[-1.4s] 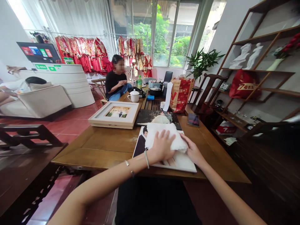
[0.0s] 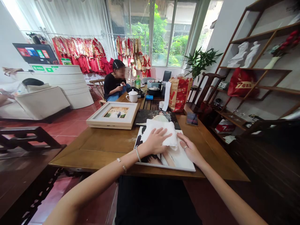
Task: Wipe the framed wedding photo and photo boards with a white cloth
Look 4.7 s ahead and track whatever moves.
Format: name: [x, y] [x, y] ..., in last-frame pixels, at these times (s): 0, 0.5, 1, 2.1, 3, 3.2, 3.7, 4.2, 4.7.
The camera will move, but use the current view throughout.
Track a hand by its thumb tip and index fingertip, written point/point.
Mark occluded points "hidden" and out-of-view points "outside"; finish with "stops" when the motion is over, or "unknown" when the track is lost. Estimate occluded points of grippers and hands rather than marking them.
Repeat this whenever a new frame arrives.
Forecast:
white cloth: [160, 134] [162, 149] [158, 136] [146, 139] [147, 128] [146, 129] [146, 162] [155, 130] [165, 157]
left hand: [166, 147]/[172, 135] [170, 172]/[177, 151] [165, 152]/[170, 138] [148, 153]/[158, 138] [153, 134]/[156, 127] [152, 138]/[156, 128] [148, 187]/[160, 158] [163, 139]/[165, 129] [171, 180]/[178, 154]

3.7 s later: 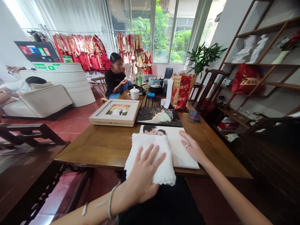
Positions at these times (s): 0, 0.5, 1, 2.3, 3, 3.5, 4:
white cloth: [150, 157] [159, 125] [169, 152] [177, 142] [178, 159] [165, 129] [170, 149]
left hand: [153, 181]/[165, 153] [167, 134]/[168, 124] [176, 175]/[183, 149] [187, 158]/[191, 142] [192, 187]/[193, 155] [174, 143]/[175, 129] [177, 173]/[186, 150]
right hand: [181, 140]/[177, 132] [187, 140]/[184, 133] [187, 138]/[183, 131] [191, 133]/[188, 128] [186, 135]/[183, 127] [184, 138]/[180, 132] [185, 138]/[180, 133]

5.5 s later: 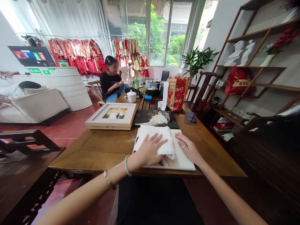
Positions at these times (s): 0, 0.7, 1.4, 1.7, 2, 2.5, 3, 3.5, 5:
white cloth: [155, 140] [153, 150] [149, 126] [148, 142] [150, 160] [149, 128] [149, 152] [158, 132] [176, 158]
left hand: [160, 156]/[168, 140] [155, 172]/[168, 150] [155, 137]/[159, 126] [149, 159]/[161, 141] [149, 183]/[167, 158] [155, 140]/[160, 128] [150, 175]/[164, 151] [162, 147]/[168, 133] [189, 186]/[189, 156]

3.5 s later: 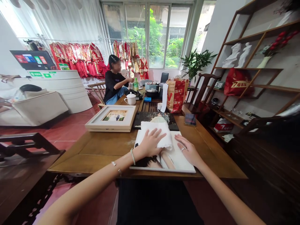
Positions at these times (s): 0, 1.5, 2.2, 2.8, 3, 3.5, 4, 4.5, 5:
white cloth: [156, 134] [173, 160] [156, 130] [166, 160] [164, 149] [160, 136] [163, 159] [155, 135] [156, 163]
left hand: [160, 149]/[166, 135] [186, 186]/[186, 158] [165, 142]/[166, 130] [173, 188]/[182, 159] [173, 171]/[178, 150] [168, 151]/[171, 137] [172, 186]/[179, 157] [162, 148]/[166, 134] [160, 190]/[171, 159]
right hand: [178, 143]/[173, 138] [182, 136]/[177, 132] [178, 143]/[176, 135] [178, 142]/[174, 135] stops

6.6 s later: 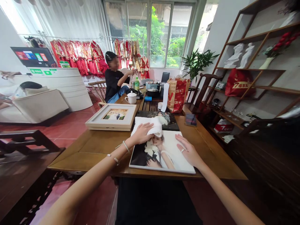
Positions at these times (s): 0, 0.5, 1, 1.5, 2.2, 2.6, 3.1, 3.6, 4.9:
white cloth: [148, 127] [139, 145] [136, 147] [143, 135] [148, 136] [155, 145] [164, 139] [174, 154] [111, 145]
left hand: [154, 135]/[156, 128] [146, 162]/[152, 146] [141, 162]/[151, 146] [148, 148]/[154, 135] [156, 149]/[161, 136] [159, 163]/[168, 145] [169, 154]/[175, 140] [182, 178]/[188, 155] unknown
right hand: [177, 144]/[174, 137] [175, 144]/[172, 137] [172, 145]/[169, 138] [174, 144]/[171, 137] [174, 145]/[171, 137] [177, 145]/[174, 137] [180, 144]/[176, 135] [186, 137]/[183, 131] [181, 143]/[182, 133]

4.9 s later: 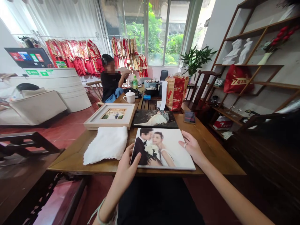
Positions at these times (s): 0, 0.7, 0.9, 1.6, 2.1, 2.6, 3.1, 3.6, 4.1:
white wedding couple photo board: [161, 148] [162, 139] [159, 133] [158, 132] [173, 132] [175, 147] [164, 149] [161, 146] [159, 146]
right hand: [178, 140]/[180, 130] [185, 141]/[181, 135] [186, 138]/[182, 131] [182, 137]/[181, 129] [202, 124]/[175, 116] [201, 142]/[189, 138] [184, 144]/[179, 146] [179, 142]/[180, 139] [176, 144]/[178, 139]

